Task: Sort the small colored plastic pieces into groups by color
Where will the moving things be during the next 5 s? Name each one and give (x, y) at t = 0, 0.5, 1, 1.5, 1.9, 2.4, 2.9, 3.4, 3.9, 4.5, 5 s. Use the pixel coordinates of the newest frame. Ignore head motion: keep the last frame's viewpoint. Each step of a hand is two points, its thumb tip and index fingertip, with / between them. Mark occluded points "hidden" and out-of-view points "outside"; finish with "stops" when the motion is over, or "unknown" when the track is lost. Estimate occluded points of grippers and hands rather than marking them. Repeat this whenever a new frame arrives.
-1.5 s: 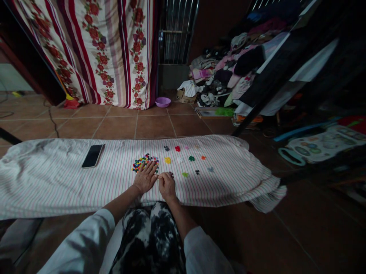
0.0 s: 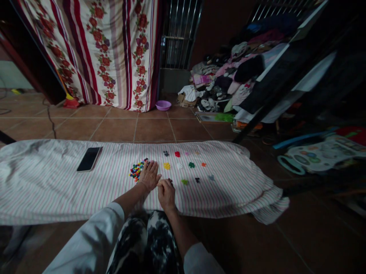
left hand: (161, 175)/(160, 166) (137, 181)/(136, 169) (126, 186)/(124, 176) (130, 181)/(127, 172) (130, 181)/(127, 172) (132, 184)/(134, 174) (129, 182)/(128, 172) (133, 185)/(134, 174) stops
right hand: (161, 185)/(158, 189) (161, 184)/(157, 189) (159, 182)/(155, 183) (153, 166)/(150, 161) (147, 163)/(145, 159) (145, 160)/(142, 158) (131, 168)/(131, 165) (136, 179)/(133, 173) (148, 181)/(145, 172) (156, 168)/(152, 165) (154, 167)/(153, 166)

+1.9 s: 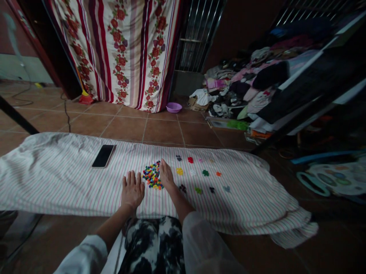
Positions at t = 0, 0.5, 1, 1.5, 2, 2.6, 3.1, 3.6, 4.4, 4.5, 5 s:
small pink plastic piece: hidden hidden hidden hidden hidden (166, 170) (167, 171) (179, 165) (203, 160) stops
left hand: (143, 183)/(139, 174) (145, 186)/(147, 176) (142, 184)/(140, 173) (146, 188)/(146, 176) (147, 190)/(149, 178) (145, 187)/(147, 177) stops
right hand: (160, 166)/(157, 162) (158, 163)/(155, 160) (144, 170)/(143, 167) (148, 181)/(146, 175) (161, 185)/(158, 175) (168, 172)/(164, 169) (167, 171)/(165, 170) (178, 168)/(176, 164) (205, 163)/(203, 162) (205, 163)/(203, 162) (203, 162)/(199, 161)

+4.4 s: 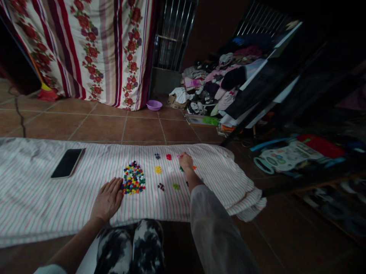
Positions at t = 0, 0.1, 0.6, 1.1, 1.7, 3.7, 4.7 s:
small pink plastic piece: hidden hidden hidden hidden (135, 171) (183, 158) (180, 156)
right hand: (182, 158)/(180, 157) (182, 158)/(180, 158) (180, 158)/(177, 156) (140, 177)/(136, 175) (140, 172)/(135, 171) (185, 160)/(182, 158) (182, 160)/(179, 156)

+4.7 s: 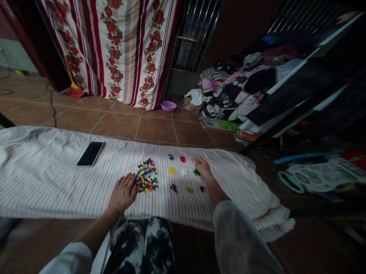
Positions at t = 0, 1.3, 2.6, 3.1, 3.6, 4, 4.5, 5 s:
small dark green plastic piece: hidden (155, 172) (199, 172) hidden hidden hidden hidden hidden
right hand: (196, 164)/(193, 160) (157, 174)/(155, 170) (202, 175)/(198, 168) (167, 190)/(163, 186) (159, 185)/(155, 179) (159, 184)/(155, 182) (157, 184)/(156, 182) (161, 184)/(158, 180)

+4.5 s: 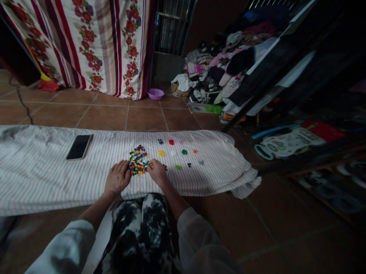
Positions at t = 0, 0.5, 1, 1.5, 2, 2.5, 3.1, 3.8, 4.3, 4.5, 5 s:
small dark green plastic piece: (148, 165) (151, 162) (183, 153) (186, 152) (185, 153) hidden hidden hidden hidden hidden hidden
right hand: (150, 167)/(148, 165) (153, 166)/(150, 163) (185, 155)/(182, 152) (190, 153)/(185, 151) (189, 157)/(186, 154) (192, 164)/(187, 161) (190, 160)/(185, 156) (182, 164)/(176, 162) (152, 173)/(147, 170) (148, 173)/(145, 169) (135, 175)/(132, 171)

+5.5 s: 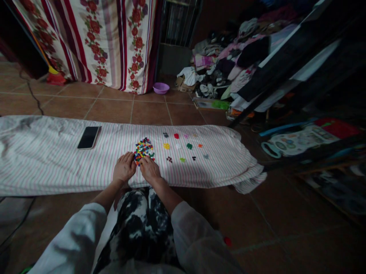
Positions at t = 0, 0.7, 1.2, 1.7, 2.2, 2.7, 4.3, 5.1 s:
small lime green plastic piece: hidden (138, 160) (165, 156) (186, 160) (185, 160) hidden (187, 161) (187, 161)
right hand: (141, 165)/(138, 164) (140, 163)/(136, 159) (165, 159)/(163, 157) (188, 164)/(186, 161) (188, 164)/(186, 159) (182, 162)/(181, 159) (151, 163)/(150, 162) (162, 156)/(162, 157)

